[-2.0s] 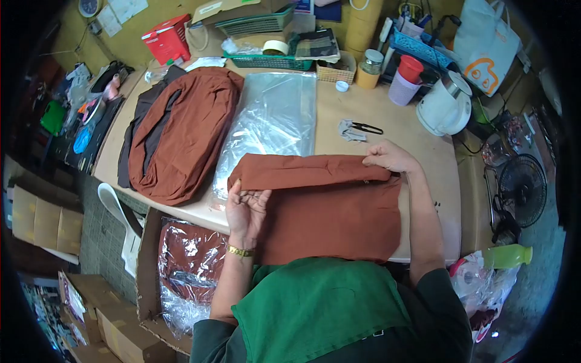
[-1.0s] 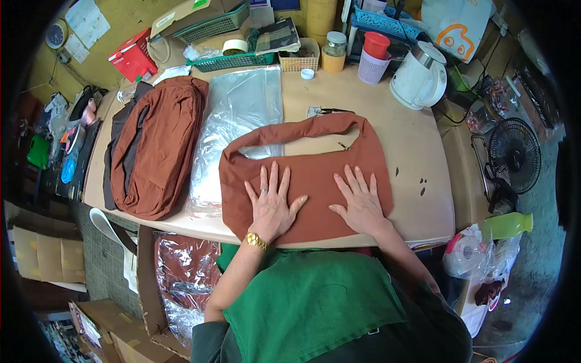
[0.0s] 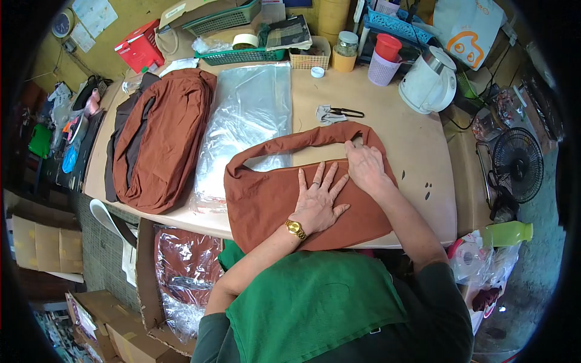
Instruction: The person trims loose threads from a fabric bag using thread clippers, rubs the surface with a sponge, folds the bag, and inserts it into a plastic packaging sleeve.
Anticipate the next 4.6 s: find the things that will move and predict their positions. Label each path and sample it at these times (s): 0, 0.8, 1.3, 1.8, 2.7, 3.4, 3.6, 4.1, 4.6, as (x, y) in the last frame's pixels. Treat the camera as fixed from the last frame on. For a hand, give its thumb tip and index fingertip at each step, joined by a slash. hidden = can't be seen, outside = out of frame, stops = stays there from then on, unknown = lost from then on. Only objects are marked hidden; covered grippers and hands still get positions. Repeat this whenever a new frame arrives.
rust-brown fabric shoulder bag: (309, 195) (301, 193) (299, 183) (307, 182) (312, 192) (309, 196) (309, 196) (313, 196) (305, 185)
right hand: (352, 156)/(350, 149) (341, 207)/(349, 175) (365, 224)/(367, 211) (383, 212)/(381, 209) (383, 149)/(382, 138) (344, 194)/(347, 164) (344, 194)/(347, 164) (270, 170)/(280, 166) (257, 175)/(254, 147)

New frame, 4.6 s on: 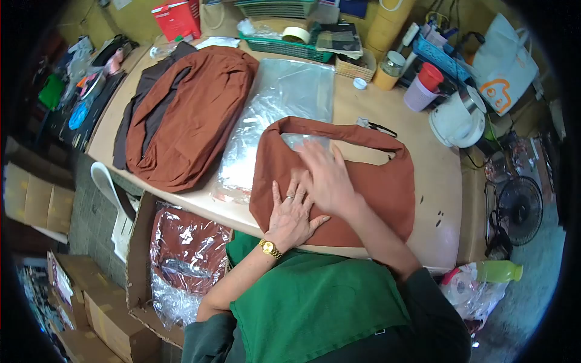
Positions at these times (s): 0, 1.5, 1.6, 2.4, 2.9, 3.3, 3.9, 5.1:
rust-brown fabric shoulder bag: (334, 192) (351, 195) (353, 187) (362, 178) (373, 177) stops
clear plastic packaging sleeve: (277, 120) (277, 120) (277, 120) (277, 120) (270, 134) (277, 133) (273, 131) (261, 158)
black thread clippers: (382, 129) (368, 102) (374, 102) stops
small grey cleaning rag: (363, 123) (363, 123) (357, 113) (357, 107) stops
left hand: (325, 218)/(316, 183) (334, 203)/(340, 177) (341, 193)/(344, 167) (255, 191)/(253, 174) (259, 204)/(265, 195) (277, 154)/(264, 126) (258, 191)/(254, 182) (216, 265)/(210, 237)
right hand: (297, 174)/(300, 145) (360, 105)/(363, 100) (361, 132)/(363, 117) (386, 194)/(391, 177) (259, 159)/(266, 158) (260, 197)/(267, 193) (269, 219)/(261, 198) (241, 189)/(240, 161)

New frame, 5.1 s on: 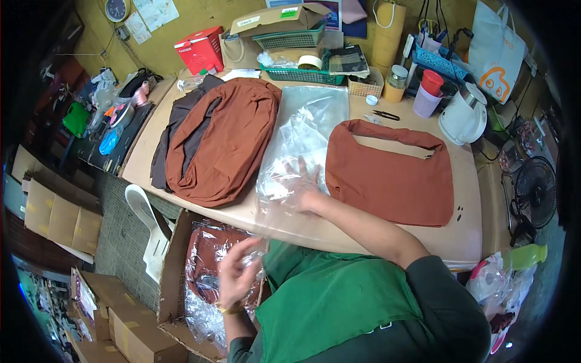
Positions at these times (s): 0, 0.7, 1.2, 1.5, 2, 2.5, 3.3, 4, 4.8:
clear plastic packaging sleeve: (292, 172) (206, 289) (270, 238) (300, 227) (323, 223) (321, 227) (339, 223) (367, 228) (351, 212)
left hand: (258, 261)/(253, 235) (140, 298)/(121, 296) (333, 210)/(319, 171) (347, 188)/(351, 167) (345, 207)/(335, 191) (381, 182)/(378, 180) (284, 162)/(308, 169) (330, 218)/(332, 215) (297, 181)/(306, 181)
right hand: (277, 200)/(274, 176) (293, 241)/(280, 216) (334, 207)/(332, 197) (392, 181)/(382, 188) (395, 178)/(394, 180) (399, 177)/(393, 184) (422, 207)/(419, 209) (453, 192)/(443, 190) (443, 197)/(438, 203)

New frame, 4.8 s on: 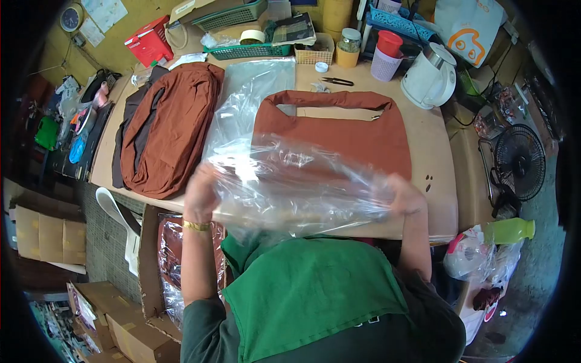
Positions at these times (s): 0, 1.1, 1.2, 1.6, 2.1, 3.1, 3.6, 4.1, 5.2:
rust-brown fabric shoulder bag: (332, 145) (332, 145) (332, 145) (332, 145) (342, 148) (345, 153) (312, 169) (294, 134) (287, 136)
clear plastic packaging sleeve: (300, 189) (322, 196) (317, 210) (314, 164) (272, 115) (303, 119) (226, 153) (219, 155) (270, 122)
left hand: (219, 165)/(232, 163) (233, 219)/(241, 211) (230, 247)/(243, 235) (193, 196)/(196, 164) (293, 166)/(277, 143) (344, 198)/(326, 153) (183, 194)/(184, 178) (189, 199)/(186, 194) (254, 197)/(276, 176)
right hand: (399, 168)/(394, 174) (420, 160)/(406, 180) (424, 167)/(419, 194) (436, 144)/(426, 134) (356, 169)/(358, 142) (367, 155)/(361, 149) (299, 172)/(287, 168) (266, 137)/(259, 133) (300, 107)/(304, 97)

